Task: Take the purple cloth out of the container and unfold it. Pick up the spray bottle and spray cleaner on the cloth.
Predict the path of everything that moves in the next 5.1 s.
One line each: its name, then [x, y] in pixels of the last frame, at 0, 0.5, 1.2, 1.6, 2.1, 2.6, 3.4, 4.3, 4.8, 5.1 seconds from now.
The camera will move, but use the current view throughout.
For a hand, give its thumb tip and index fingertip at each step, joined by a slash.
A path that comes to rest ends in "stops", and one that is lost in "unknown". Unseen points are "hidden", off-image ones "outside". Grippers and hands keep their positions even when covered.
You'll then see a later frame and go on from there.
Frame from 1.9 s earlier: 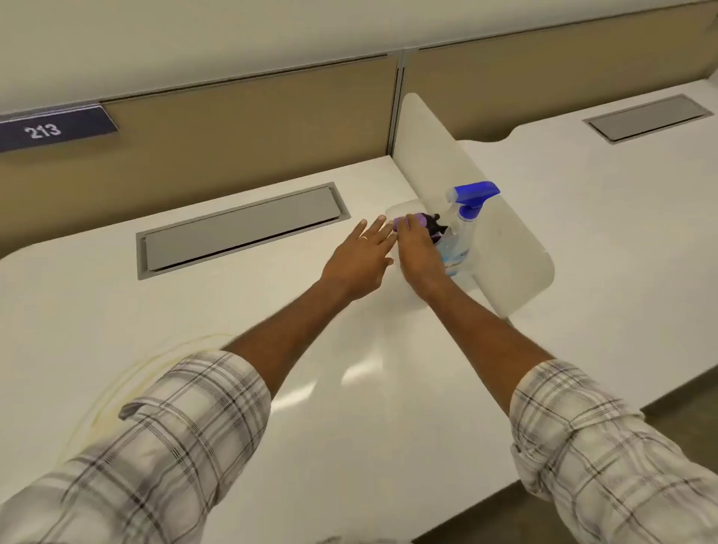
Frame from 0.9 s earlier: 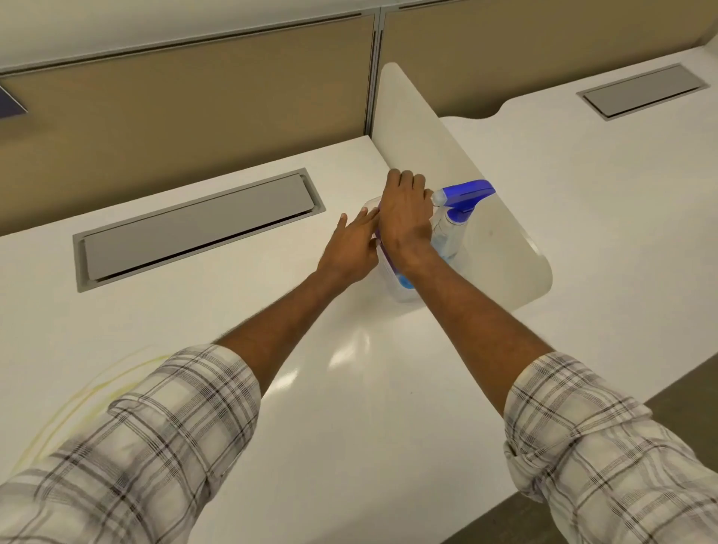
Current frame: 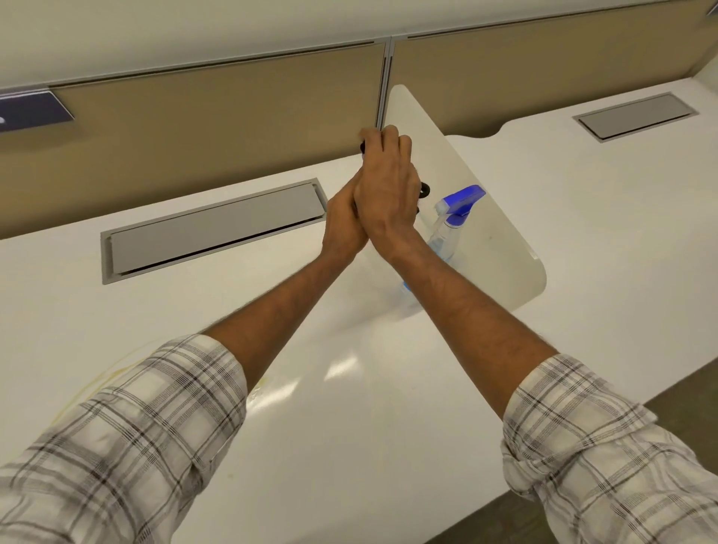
purple cloth with black trim: [422, 191] [330, 192] [133, 381] [101, 473] outside outside outside [101, 448] outside outside
left hand: [356, 194]/[370, 196] [315, 171]/[332, 167] [36, 310]/[107, 296] [183, 483]/[163, 446] outside outside [12, 489]/[45, 486] [67, 418]/[72, 408] outside outside
right hand: [374, 158]/[366, 135] [286, 158]/[314, 98] [176, 344]/[130, 281] [19, 415]/outside outside/[72, 470] outside/[1, 543] [87, 466]/[92, 413] [218, 361]/[205, 344] [434, 259]/[469, 238] [426, 245]/[445, 210]

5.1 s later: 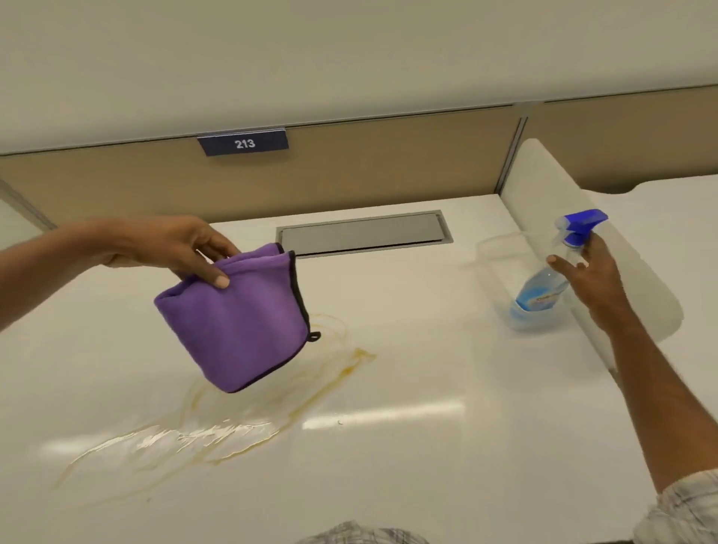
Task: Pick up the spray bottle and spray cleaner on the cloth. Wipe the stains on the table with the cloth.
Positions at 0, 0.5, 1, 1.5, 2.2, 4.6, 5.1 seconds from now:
purple cloth with black trim: [241, 320] [238, 317] [235, 315] [231, 312] [251, 328] [282, 377] [346, 386]
clear spray bottle with blue trigger: [552, 276] [494, 314] [420, 363] [323, 428] [369, 423] [569, 386] [569, 386]

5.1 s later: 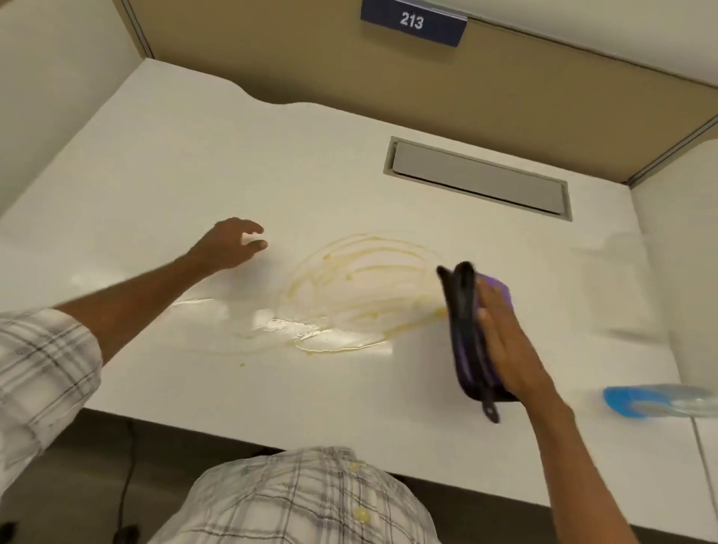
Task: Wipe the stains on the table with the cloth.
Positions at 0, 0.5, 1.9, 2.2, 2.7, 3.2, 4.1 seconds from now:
purple cloth with black trim: [476, 331] [454, 340] [314, 290] [364, 326] [187, 345] [359, 291] [480, 379]
left hand: [264, 246]/[259, 236] [231, 259]/[238, 217] [224, 230]/[227, 207] [224, 230]/[225, 209] [223, 233]/[227, 210] [221, 230]/[227, 210] [216, 232]/[224, 213]
right hand: [475, 311]/[470, 282] [419, 324]/[438, 298] [272, 292]/[287, 260] [324, 314]/[347, 286] [124, 356]/[150, 315] [323, 285]/[341, 258] [445, 351]/[481, 337]

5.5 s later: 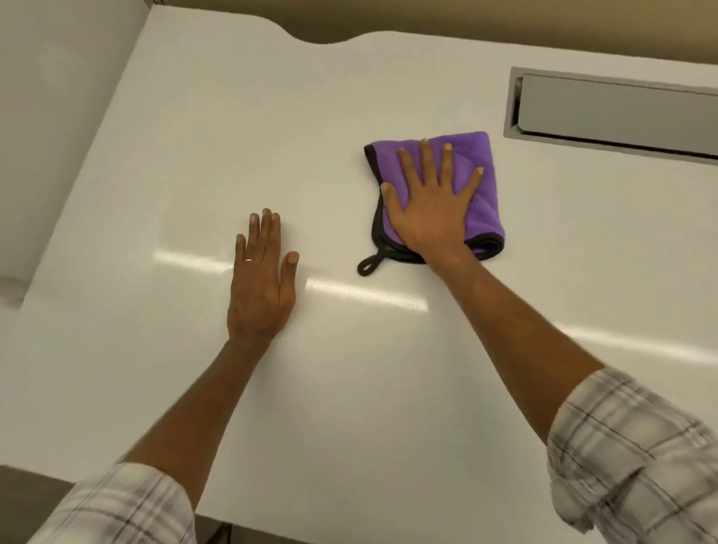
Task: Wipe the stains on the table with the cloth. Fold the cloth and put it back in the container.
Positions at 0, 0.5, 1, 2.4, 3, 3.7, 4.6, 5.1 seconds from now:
purple cloth with black trim: [435, 197] [674, 338] hidden [359, 313] [364, 339] [505, 345] outside hidden
right hand: [389, 187]/[408, 157] [626, 300]/[655, 275] unknown

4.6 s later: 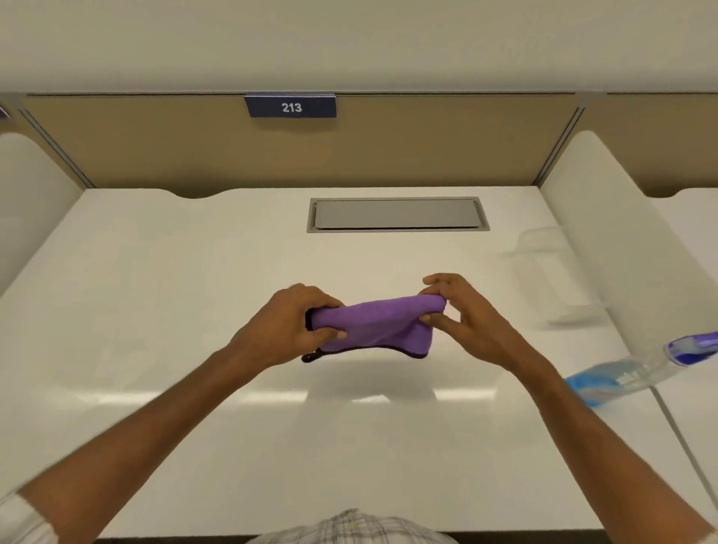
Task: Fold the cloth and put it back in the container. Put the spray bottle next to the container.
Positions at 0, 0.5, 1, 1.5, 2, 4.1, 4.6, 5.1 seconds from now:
purple cloth with black trim: [376, 325] [468, 343] [406, 302] [431, 316] [552, 249] [561, 243] [553, 257] [553, 257]
clear spray bottle with blue trigger: [628, 374] [628, 374] [628, 374] [628, 374] [628, 374] [628, 374] [628, 374] [614, 368]
left hand: [340, 331]/[343, 310] [441, 361]/[452, 338] [378, 297]/[386, 269] [417, 296]/[419, 262] [545, 234]/[543, 209] [567, 263]/[586, 235] [568, 398]/[575, 360] [634, 401]/[613, 349]

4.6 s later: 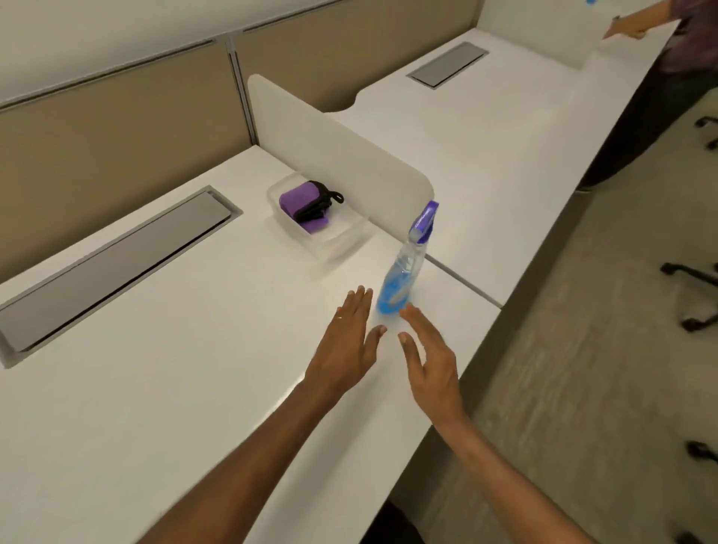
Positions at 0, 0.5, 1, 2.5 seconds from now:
clear spray bottle with blue trigger: [405, 267] [404, 261] [380, 247] [340, 192]
left hand: [383, 323]/[369, 287] [418, 287]/[385, 257] [389, 256]/[367, 240] [343, 208]/[323, 192]
right hand: [399, 336]/[405, 308] [414, 271]/[421, 232] [395, 250]/[398, 219] [331, 143]/[336, 129]

